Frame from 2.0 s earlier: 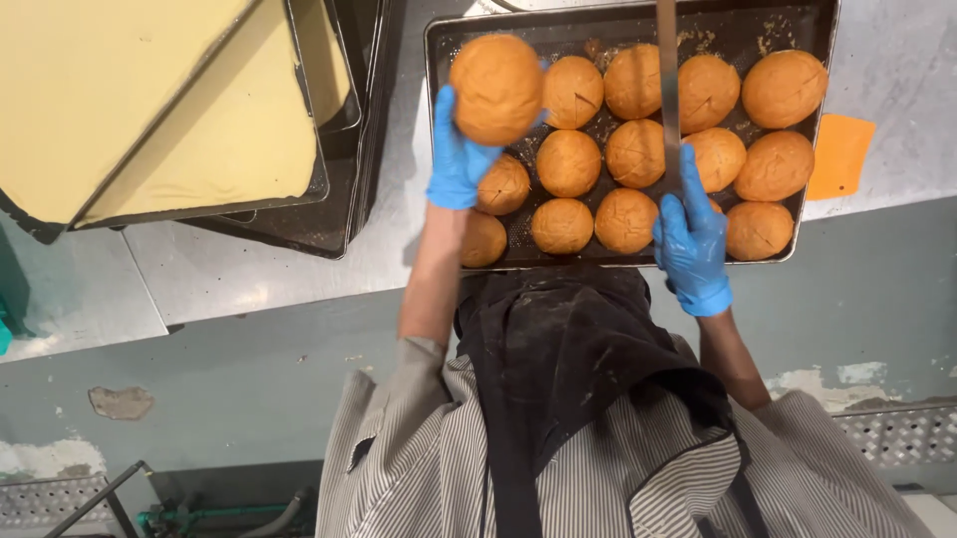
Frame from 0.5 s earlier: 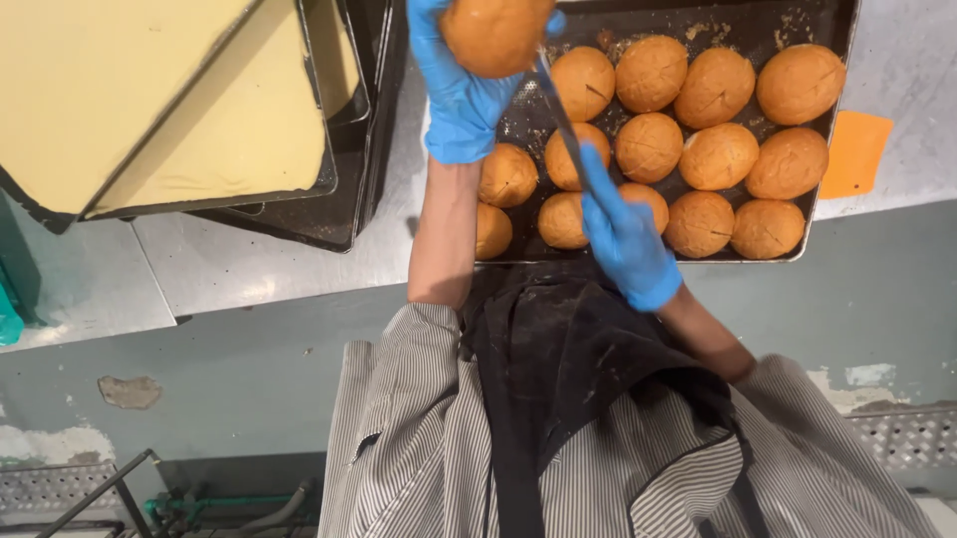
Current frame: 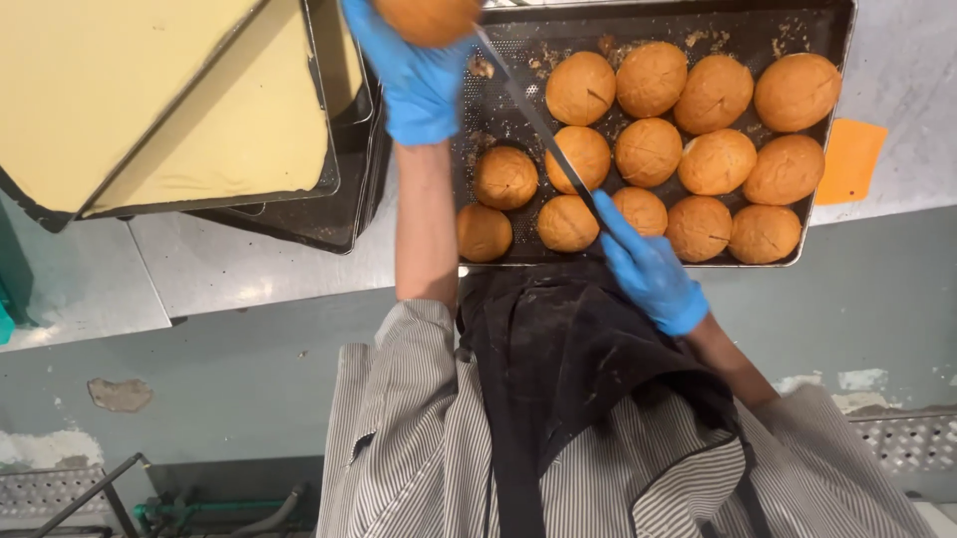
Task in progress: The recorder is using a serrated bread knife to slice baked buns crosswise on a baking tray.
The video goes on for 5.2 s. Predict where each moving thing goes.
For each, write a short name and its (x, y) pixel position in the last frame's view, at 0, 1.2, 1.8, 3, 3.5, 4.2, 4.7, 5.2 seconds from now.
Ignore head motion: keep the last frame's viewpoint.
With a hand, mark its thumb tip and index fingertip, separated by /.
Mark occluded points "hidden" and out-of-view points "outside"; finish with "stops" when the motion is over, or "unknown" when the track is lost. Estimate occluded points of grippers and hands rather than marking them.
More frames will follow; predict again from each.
serrated bread knife: (544, 134) hidden hidden (609, 93) (588, 85) (569, 103) (554, 124) (632, 86)
wrinkled baked bun: (429, 9) (599, 66) (602, 55) (553, 29) (538, 24) (522, 7) outside (551, 30)
left hand: outside (550, 55)/(615, 16) (537, 49)/(596, 26) (499, 13)/outside (469, 5)/outside outside outside (485, 13)/outside
right hand: (609, 240)/(608, 192) (850, 226)/(868, 206) (813, 211)/(808, 227) (626, 228)/(638, 164) (600, 191)/(612, 125) (593, 181)/(598, 145) (645, 260)/(638, 218) (627, 206)/(651, 151)

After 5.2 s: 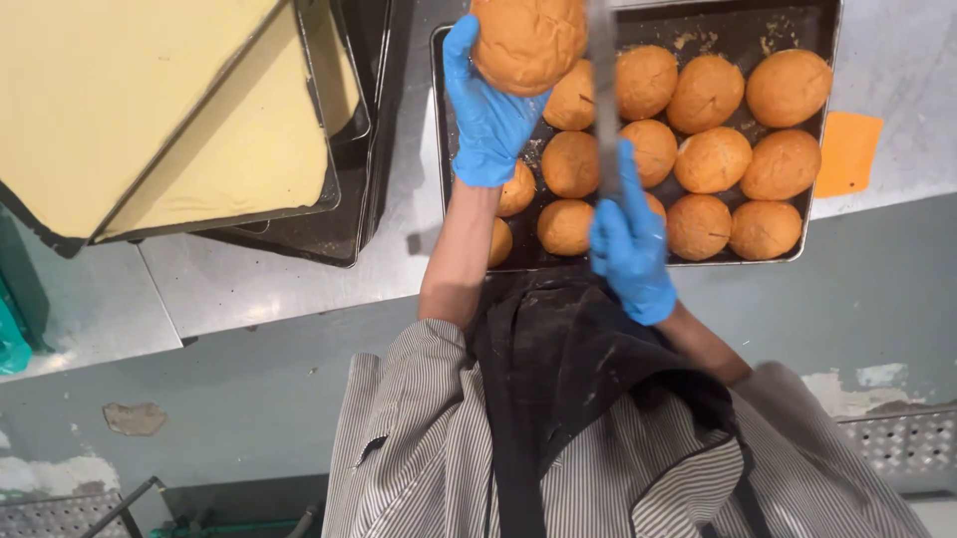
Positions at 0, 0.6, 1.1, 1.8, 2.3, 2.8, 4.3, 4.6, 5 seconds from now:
serrated bread knife: (606, 90) (571, 100) (548, 100) (534, 93) (532, 98) (539, 124) (657, 138) (655, 125) (617, 102)
wrinkled baked bun: (526, 39) (522, 32) (480, 18) outside outside hidden (514, 79) stops
smooth baked bun: (499, 242) (499, 242) (499, 242) (499, 242) (499, 242) (499, 242) (488, 241) (513, 159) (569, 78)
left hand: (461, 25)/outside (458, 13)/outside (418, 3)/outside outside outside unknown
right hand: (608, 207)/(628, 152) (583, 214)/(590, 161) (587, 221)/(590, 165) (586, 174)/(578, 148) (577, 176)/(576, 169) (632, 271)/(626, 229) (693, 249)/(698, 202) (661, 224)/(676, 177) (619, 197)/(639, 143)

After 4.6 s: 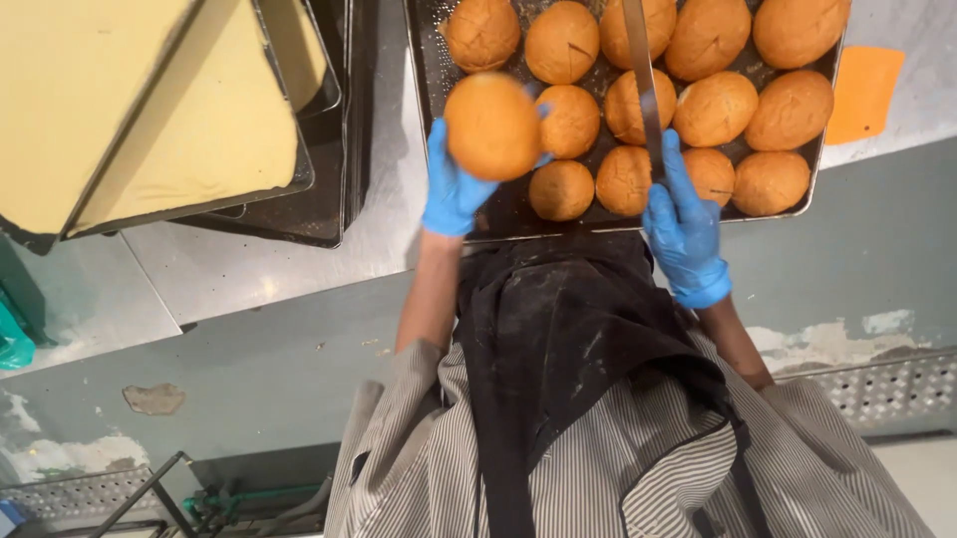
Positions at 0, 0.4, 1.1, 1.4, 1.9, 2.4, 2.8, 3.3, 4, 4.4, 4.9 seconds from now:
serrated bread knife: (644, 78) (597, 57) (571, 31) (570, 39) (551, 70) (537, 87) (637, 72) (629, 2) (591, 27) (575, 35) (557, 42)
smooth baked bun: (492, 127) (507, 125) hidden hidden hidden hidden (354, 38) hidden hidden hidden hidden
left hand: (446, 123)/(494, 91) (498, 32)/outside (495, 27)/outside (482, 22)/outside (470, 13)/outside outside outside outside outside outside outside
right hand: (655, 189)/(670, 136) (606, 166)/(625, 103) (598, 159)/(610, 91) (596, 173)/(603, 110) (576, 177)/(582, 112) (595, 212)/(595, 161) (679, 231)/(684, 197) (600, 147)/(626, 85) (602, 170)/(619, 102) (599, 169)/(612, 105) (599, 187)/(604, 121)

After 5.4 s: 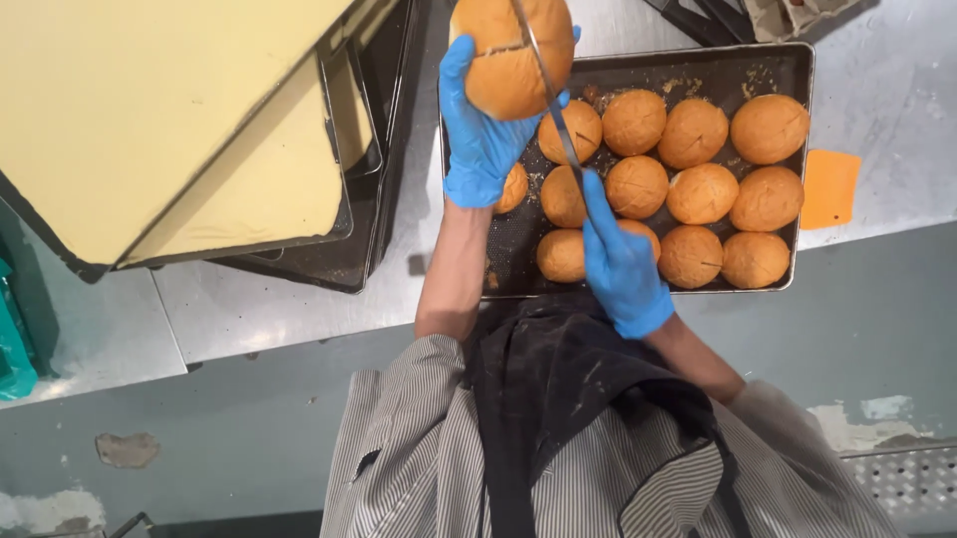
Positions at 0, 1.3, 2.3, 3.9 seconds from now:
serrated bread knife: (550, 99) (519, 172) (542, 130) (520, 129)
smooth baked bun: (511, 54) (403, 66) (502, 96) hidden
left hand: (454, 47)/(513, 8) (345, 56)/(375, 23) (451, 84)/(494, 59) unknown
right hand: (586, 234)/(590, 184) (617, 285)/(608, 251) (564, 222)/(570, 175) (553, 219)/(551, 188)

